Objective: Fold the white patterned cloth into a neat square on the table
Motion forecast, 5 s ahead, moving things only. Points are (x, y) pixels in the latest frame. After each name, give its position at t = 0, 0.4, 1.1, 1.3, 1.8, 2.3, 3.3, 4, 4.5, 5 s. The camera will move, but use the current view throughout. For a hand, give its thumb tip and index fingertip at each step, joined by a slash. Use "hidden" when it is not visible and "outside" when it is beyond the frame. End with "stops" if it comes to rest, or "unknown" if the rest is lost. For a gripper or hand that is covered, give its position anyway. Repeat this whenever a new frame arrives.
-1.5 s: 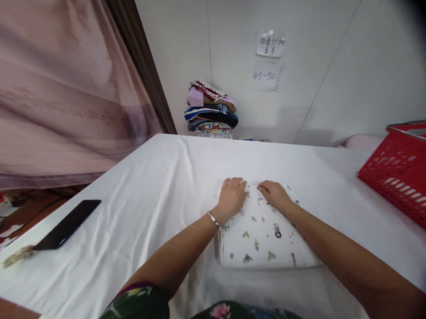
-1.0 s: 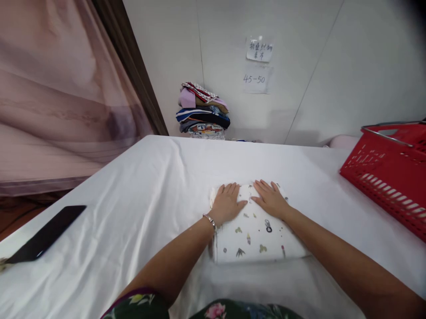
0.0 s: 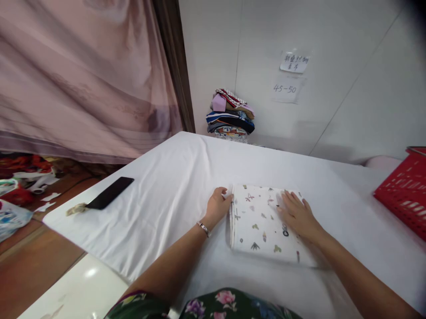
left hand: (231, 196)/(227, 191) (235, 194)/(234, 193) (235, 195)/(234, 192) (235, 194)/(234, 192) (231, 190)/(233, 191) (232, 187)/(233, 189) (233, 188)/(236, 190) (234, 188)/(235, 190) (234, 185)/(236, 189) (234, 189)/(236, 192)
right hand: (280, 209)/(280, 196) (244, 188)/(240, 186) (237, 184)/(237, 186) (237, 186)/(235, 184) (239, 186)/(240, 187) (240, 189)/(237, 187) (239, 187)/(235, 184) (241, 189)/(238, 186) (240, 190)/(237, 187) (238, 186)/(236, 180)

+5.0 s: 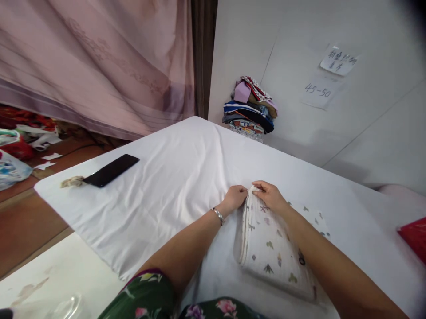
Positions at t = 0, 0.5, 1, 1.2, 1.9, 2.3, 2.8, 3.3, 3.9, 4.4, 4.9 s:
left hand: (248, 193)/(250, 196) (249, 194)/(250, 197) (255, 197)/(255, 193) (256, 198)/(255, 194) (250, 246)/(246, 223) (254, 252)/(250, 226) (247, 258)/(245, 234) (249, 225)/(243, 212) (253, 214)/(248, 210) (252, 199)/(247, 202) (252, 199)/(246, 203)
right hand: (255, 191)/(252, 184) (255, 193)/(250, 184) (257, 192)/(251, 181) (257, 192)/(251, 180) (253, 194)/(248, 182) (254, 192)/(251, 179) (253, 193)/(250, 182) (253, 192)/(251, 184) (254, 190)/(252, 191) (259, 198)/(258, 186) (269, 208)/(269, 193)

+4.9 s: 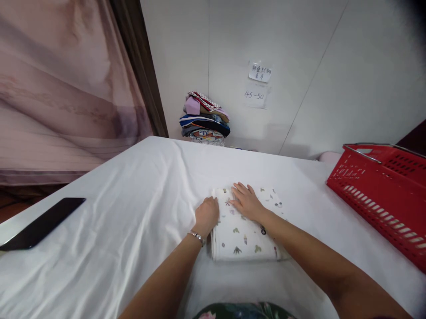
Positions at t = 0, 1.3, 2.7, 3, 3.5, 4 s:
white patterned cloth: (248, 221) (253, 219) (238, 193) stops
left hand: (216, 199)/(214, 204) (218, 195)/(215, 193) (209, 214)/(217, 210) (211, 216)/(218, 207) (223, 207)/(221, 210) (223, 214)/(222, 212)
right hand: (231, 202)/(230, 189) (270, 188)/(270, 175) (273, 214)/(261, 205) (275, 216)/(263, 205) (261, 208)/(257, 208) (263, 215)/(260, 213)

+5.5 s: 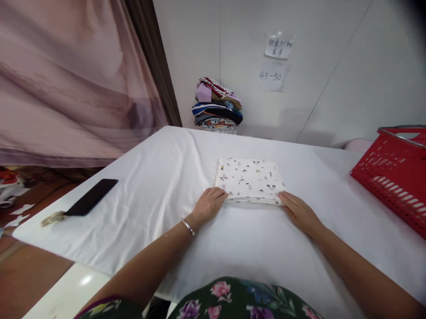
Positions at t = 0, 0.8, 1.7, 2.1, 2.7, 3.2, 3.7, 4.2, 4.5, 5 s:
white patterned cloth: (250, 180) (251, 182) (252, 184) (252, 183) (258, 185) (274, 194) stops
left hand: (223, 200)/(230, 197) (234, 191)/(233, 193) (238, 176)/(229, 166) (231, 173)/(225, 166) (228, 183)/(223, 178) (242, 197)/(244, 198) (244, 196)/(243, 202) (242, 198)/(245, 200) stops
right hand: (286, 207)/(278, 195) (287, 204)/(279, 193) (263, 176)/(263, 168) (263, 176)/(264, 169) (288, 186)/(289, 177) (257, 191)/(255, 192) (253, 197)/(251, 200) (251, 200)/(251, 201) (255, 196)/(252, 199) (253, 200)/(252, 202)

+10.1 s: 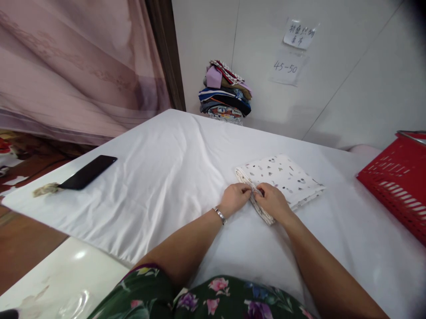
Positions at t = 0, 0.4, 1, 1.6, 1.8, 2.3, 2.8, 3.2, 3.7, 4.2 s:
left hand: (248, 193)/(253, 193) (246, 192)/(251, 191) (247, 189)/(249, 190) (250, 192)/(251, 198) (251, 192)/(251, 197) (251, 190)/(250, 195) (252, 191)/(250, 196) (248, 191)/(246, 197) (253, 191)/(249, 197) (251, 193)/(249, 196)

